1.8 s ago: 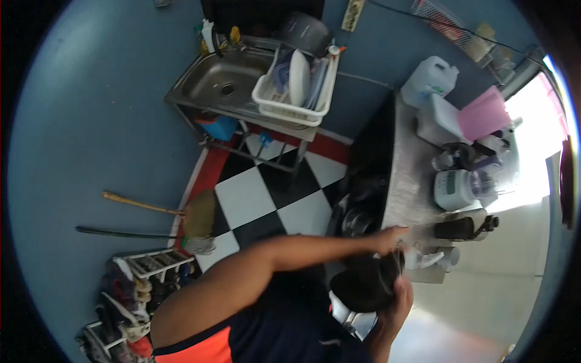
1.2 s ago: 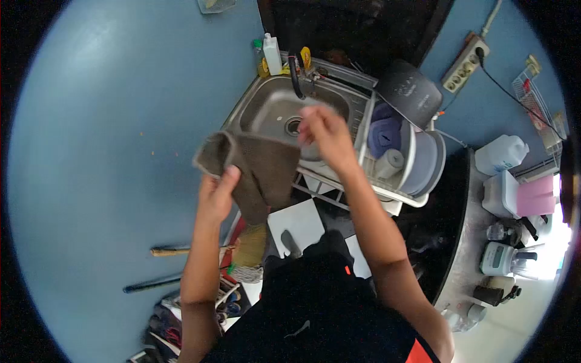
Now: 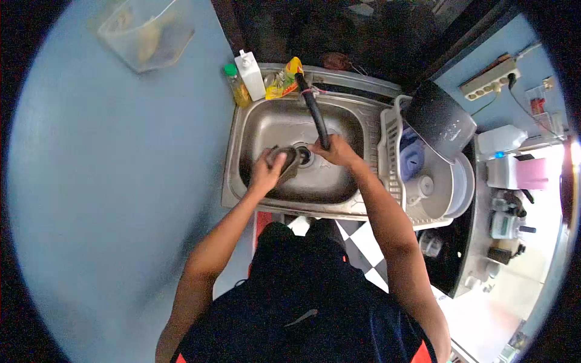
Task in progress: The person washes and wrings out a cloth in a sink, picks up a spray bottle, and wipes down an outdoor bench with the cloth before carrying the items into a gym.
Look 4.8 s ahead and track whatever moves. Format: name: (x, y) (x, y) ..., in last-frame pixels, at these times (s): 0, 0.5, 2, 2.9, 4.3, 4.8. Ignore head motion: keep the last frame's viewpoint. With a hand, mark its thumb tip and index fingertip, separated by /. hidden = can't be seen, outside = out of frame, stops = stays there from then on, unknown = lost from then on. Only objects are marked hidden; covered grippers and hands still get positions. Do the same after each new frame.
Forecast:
dark brown cloth: (285, 162) (304, 161) (318, 153) (307, 157) (322, 147) (325, 147)
left hand: (281, 154)/(273, 150) (344, 154)/(345, 144) (286, 133)/(279, 127) (326, 144)/(330, 148) (321, 146)/(332, 147) (313, 145)/(325, 150)
right hand: (308, 149)/(318, 149) (346, 164)/(349, 145) (343, 140)/(337, 145) (323, 150)/(325, 154) (326, 151)/(332, 147) (324, 155)/(328, 153)

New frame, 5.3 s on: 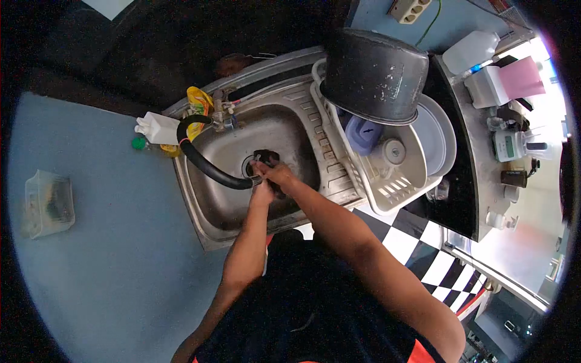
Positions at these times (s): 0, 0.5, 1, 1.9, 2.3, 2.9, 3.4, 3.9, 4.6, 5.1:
dark brown cloth: (265, 161) (269, 160) (264, 174) (265, 164) (251, 179) (272, 177) (263, 187) (269, 158) (277, 163) (268, 159)
left hand: (251, 160)/(268, 163) (263, 155)/(271, 153) (249, 153)/(259, 150) (242, 149)/(255, 148) (270, 173)/(260, 169) (259, 154)/(264, 156) (248, 151)/(259, 159) (257, 158)/(272, 153) (258, 146)/(278, 151) (254, 159)/(261, 151)
right hand: (257, 165)/(265, 166) (267, 180)/(269, 172) (262, 180)/(270, 175) (283, 170)/(289, 155) (261, 164)/(248, 175) (264, 179)/(267, 181) (256, 179)/(256, 185) (267, 149)/(255, 155) (273, 154)/(267, 162) (270, 152)/(263, 153)

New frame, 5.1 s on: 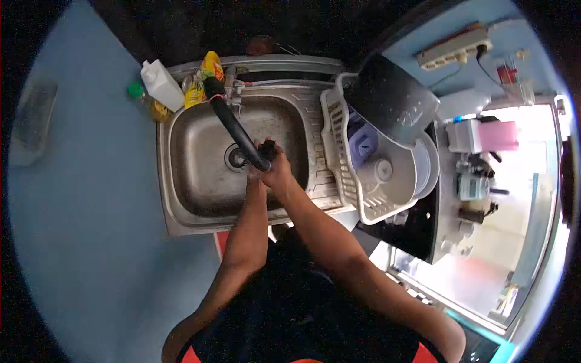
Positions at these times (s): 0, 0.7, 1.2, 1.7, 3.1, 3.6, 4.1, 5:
dark brown cloth: (268, 150) (223, 175) (265, 154) (213, 169) (277, 161) (214, 171) (197, 138) (226, 234)
left hand: (252, 146)/(260, 140) (223, 143)/(218, 153) (259, 145)/(270, 145) (219, 133)/(217, 138) (256, 148)/(265, 149) (214, 127)/(215, 143) (181, 98)/(182, 107) (210, 212)/(214, 207)
right hand: (274, 142)/(267, 142) (219, 186)/(226, 185) (277, 149)/(272, 147) (206, 188)/(211, 193) (283, 147)/(270, 145) (205, 189)/(213, 189) (202, 164)/(209, 154) (252, 219)/(250, 221)

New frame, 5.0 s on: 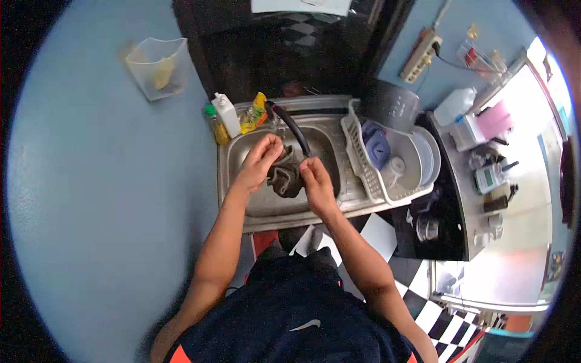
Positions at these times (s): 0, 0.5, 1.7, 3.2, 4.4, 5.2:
dark brown cloth: (285, 172) (401, 240) (425, 265) (463, 349) outside hidden
clear spray bottle with white trigger: (487, 239) (487, 239) (487, 239) (487, 239) (492, 349) (508, 326)
left hand: (280, 142)/(281, 146) (301, 177)/(308, 184) (286, 176)/(271, 174) (494, 244)/(498, 219) (495, 355)/(496, 354) (512, 330)/(513, 329)
right hand: (301, 166)/(300, 170) (413, 240)/(411, 226) (428, 277)/(430, 275) (470, 357)/outside unknown

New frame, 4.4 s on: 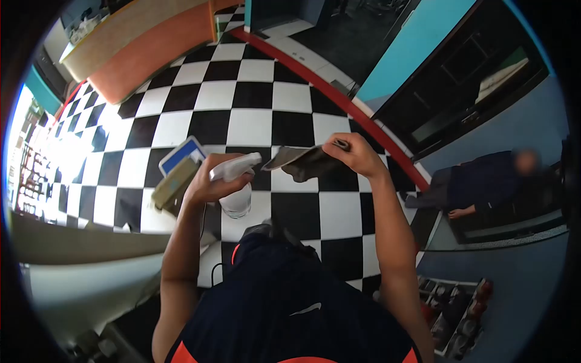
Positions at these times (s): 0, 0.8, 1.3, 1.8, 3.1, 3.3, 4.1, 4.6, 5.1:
dark brown cloth: (306, 162) (217, 4) (143, 17) (87, 51) (30, 118) (26, 124) hidden hidden hidden
clear spray bottle with white trigger: (235, 184) (196, 54) (118, 45) (79, 77) (32, 135) (26, 141) hidden hidden hidden
left hand: (249, 182)/(248, 166) (202, 36)/(202, 29) (123, 32)/(124, 27) (79, 67)/(76, 66) (29, 130)/(28, 130) (24, 135)/(23, 134) unknown
right hand: (324, 148)/(328, 154) outside (155, 5)/(157, 3) (87, 45)/(88, 45) (29, 112)/(30, 110) unknown

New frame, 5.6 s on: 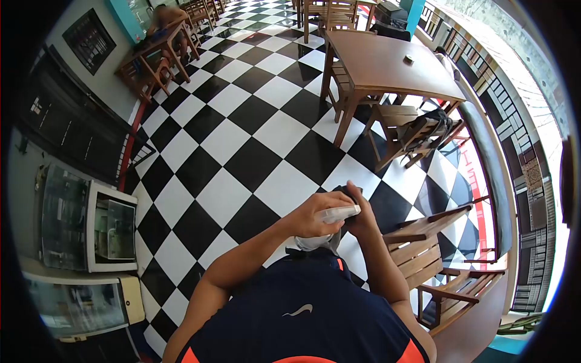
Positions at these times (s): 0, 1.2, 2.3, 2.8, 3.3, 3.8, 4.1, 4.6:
dark brown cloth: (342, 204) outside outside outside outside outside outside outside
clear spray bottle with white trigger: (320, 230) (251, 2) outside outside outside stops
left hand: (343, 223)/(354, 210) (251, 1)/outside outside outside outside stops
right hand: (351, 185)/(341, 190) outside outside outside outside outside outside outside

